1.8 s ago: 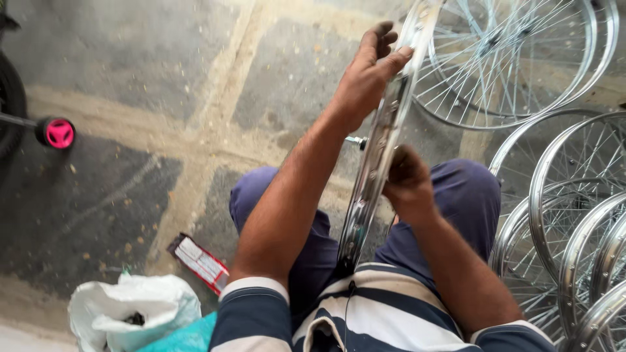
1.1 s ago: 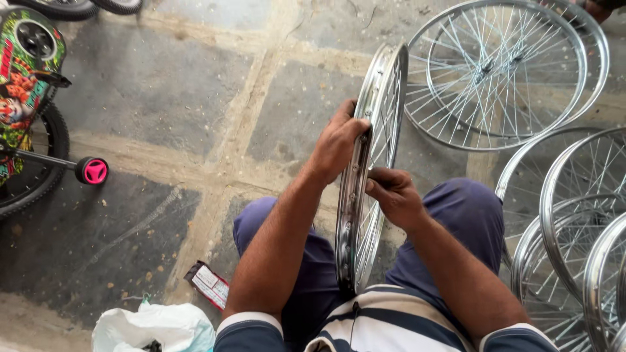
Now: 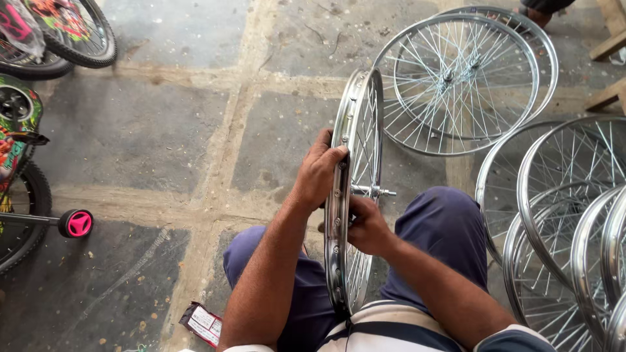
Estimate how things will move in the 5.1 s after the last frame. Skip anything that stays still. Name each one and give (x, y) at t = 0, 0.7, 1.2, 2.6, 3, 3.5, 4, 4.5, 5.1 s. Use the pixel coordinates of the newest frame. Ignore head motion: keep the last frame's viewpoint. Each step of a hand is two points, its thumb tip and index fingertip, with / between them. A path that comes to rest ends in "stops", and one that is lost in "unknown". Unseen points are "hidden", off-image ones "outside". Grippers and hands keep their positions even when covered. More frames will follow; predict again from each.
chrome spoked bicycle wheel: (353, 190) (351, 176) (354, 182) (341, 186) (346, 183) (346, 183) (348, 180) (345, 193) (351, 184)
left hand: (339, 148)/(346, 141) (347, 143)/(350, 136) (352, 139)/(354, 141) (339, 127)/(338, 102) (341, 141)/(346, 120) (344, 141)/(348, 120) (344, 138)/(347, 118) (340, 149)/(346, 131) (354, 146)/(354, 128)
right hand: (338, 232)/(337, 210) (351, 230)/(342, 202) (359, 229)/(348, 208) (359, 220)/(356, 206) (353, 216)/(343, 208) (349, 227)/(344, 205) (352, 229)/(348, 210) (357, 234)/(348, 218) (355, 226)/(350, 204)

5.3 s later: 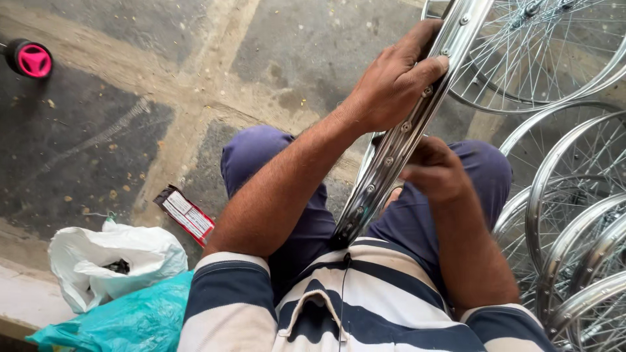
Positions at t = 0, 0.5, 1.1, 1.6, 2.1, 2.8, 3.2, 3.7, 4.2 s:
chrome spoked bicycle wheel: (409, 122) (407, 124) (408, 128) (407, 122) (391, 117) (403, 134) (403, 132) (406, 124) (407, 118)
small metal spoke wrench: hidden hidden hidden hidden (409, 151) (398, 142) hidden hidden hidden
left hand: (439, 60)/(445, 28) (439, 59)/(445, 26) (444, 59)/(449, 30) (440, 51)/(444, 21) (414, 52)/(423, 17) (411, 66)/(422, 37) (415, 68)/(427, 36) (425, 61)/(434, 31) (440, 58)/(445, 20)
right hand: (393, 177)/(387, 148) (401, 158)/(401, 136) (403, 175)/(399, 145) (397, 173)/(403, 150) (397, 166)/(403, 149) (376, 176)/(381, 157) (379, 173)/(382, 149) (385, 165)/(386, 138) (403, 163)/(403, 132)

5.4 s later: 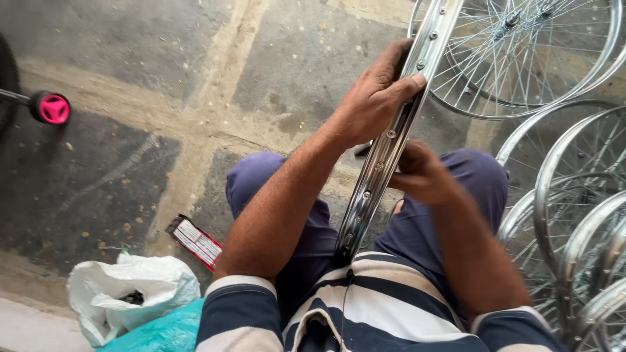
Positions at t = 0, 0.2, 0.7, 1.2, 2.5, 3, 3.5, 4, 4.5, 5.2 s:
chrome spoked bicycle wheel: (395, 129) (388, 131) (390, 128) (387, 141) (391, 137) (394, 137) (386, 143) (390, 136) stops
small metal spoke wrench: hidden hidden (409, 154) hidden hidden hidden hidden (397, 170) hidden hidden
left hand: (416, 75)/(416, 40) (414, 58)/(412, 34) (410, 59)/(411, 23) (399, 83)/(401, 61) (415, 69)/(416, 66) (418, 71)/(418, 61) (420, 49)/(426, 39) (414, 64)/(423, 48) (402, 55)/(408, 49) (408, 56)/(415, 50)
right hand: (376, 176)/(373, 149) (383, 174)/(384, 149) (400, 178)/(403, 161) (383, 180)/(381, 151) (377, 190)/(370, 168) (379, 181)/(376, 153) (384, 189)/(391, 172) (394, 165)/(394, 158) (379, 175)/(380, 150) (388, 181)/(383, 149)

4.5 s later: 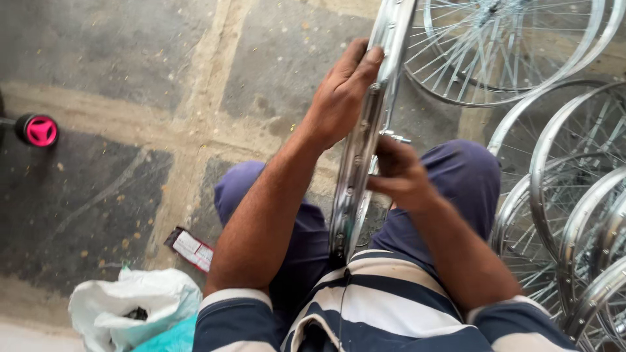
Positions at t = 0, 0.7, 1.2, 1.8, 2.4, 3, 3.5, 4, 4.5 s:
chrome spoked bicycle wheel: (370, 129) (371, 133) (373, 135) (374, 135) (378, 133) (371, 129) (372, 131) (377, 139) (372, 145)
small metal spoke wrench: hidden hidden hidden hidden hidden (392, 152) (378, 157) (366, 162) (356, 166)
left hand: (375, 53)/(381, 46) (380, 54)/(389, 46) (387, 58)/(398, 49) (390, 59)/(399, 54) (391, 64)/(399, 62) (390, 50)/(383, 16) (369, 61)/(372, 42) (375, 71)/(378, 50) (370, 72)/(374, 70)
right hand: (364, 174)/(363, 148) (374, 178)/(366, 147) (377, 169)/(378, 147) (381, 181)/(373, 151) (370, 173)/(373, 137) (378, 168)/(386, 154) (368, 148)/(359, 142) (373, 171)/(370, 154) (340, 174)/(339, 150)

